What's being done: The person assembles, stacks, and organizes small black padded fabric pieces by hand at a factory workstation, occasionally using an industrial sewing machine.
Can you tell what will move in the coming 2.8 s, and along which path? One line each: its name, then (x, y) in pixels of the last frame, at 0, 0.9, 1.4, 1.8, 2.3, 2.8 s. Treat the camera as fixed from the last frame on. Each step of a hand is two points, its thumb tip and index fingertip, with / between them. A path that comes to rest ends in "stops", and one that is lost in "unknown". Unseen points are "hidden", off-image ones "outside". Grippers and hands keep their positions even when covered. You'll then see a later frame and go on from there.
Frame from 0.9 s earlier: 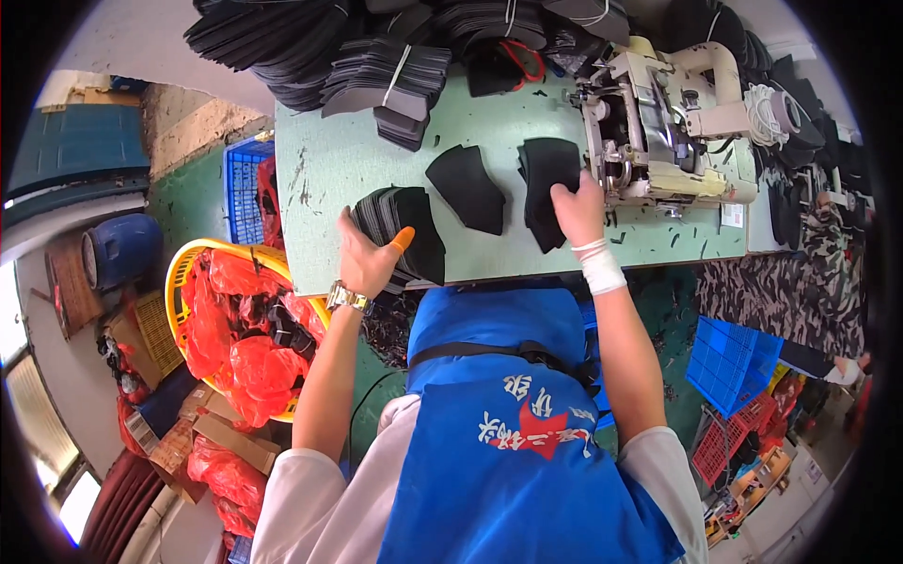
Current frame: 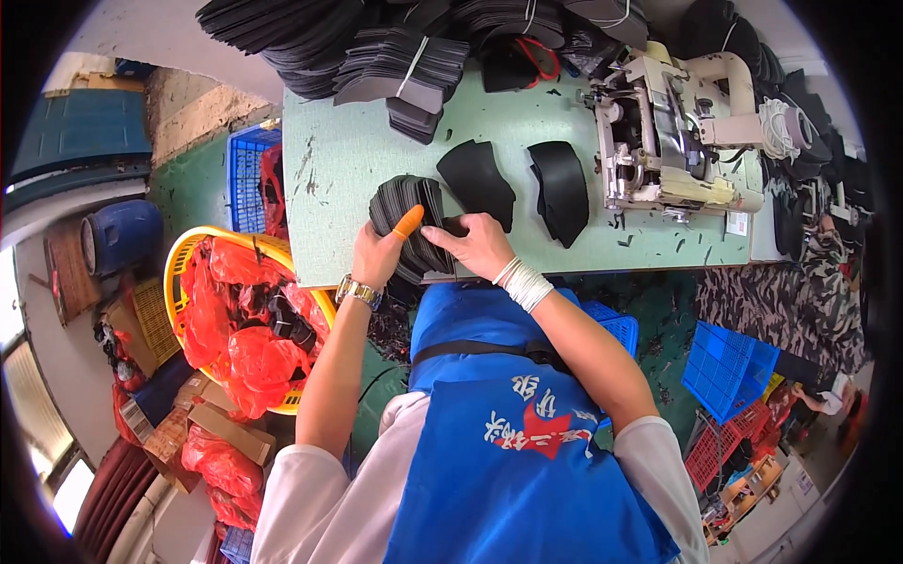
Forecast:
thick stack of black padded fabric pieces: (412, 226) (433, 224) (430, 229) (439, 226) (416, 219) (453, 234)
left hand: (408, 219)/(397, 224) (408, 209)/(419, 199) (428, 218)/(438, 212) (432, 224)/(435, 201) (429, 217)/(425, 199) (430, 200)/(466, 200)
right hand: (429, 233)/(459, 242) (440, 214)/(457, 223) (454, 233)/(471, 231) (560, 191)/(578, 169) (493, 207)/(501, 184) (476, 221)/(481, 230)

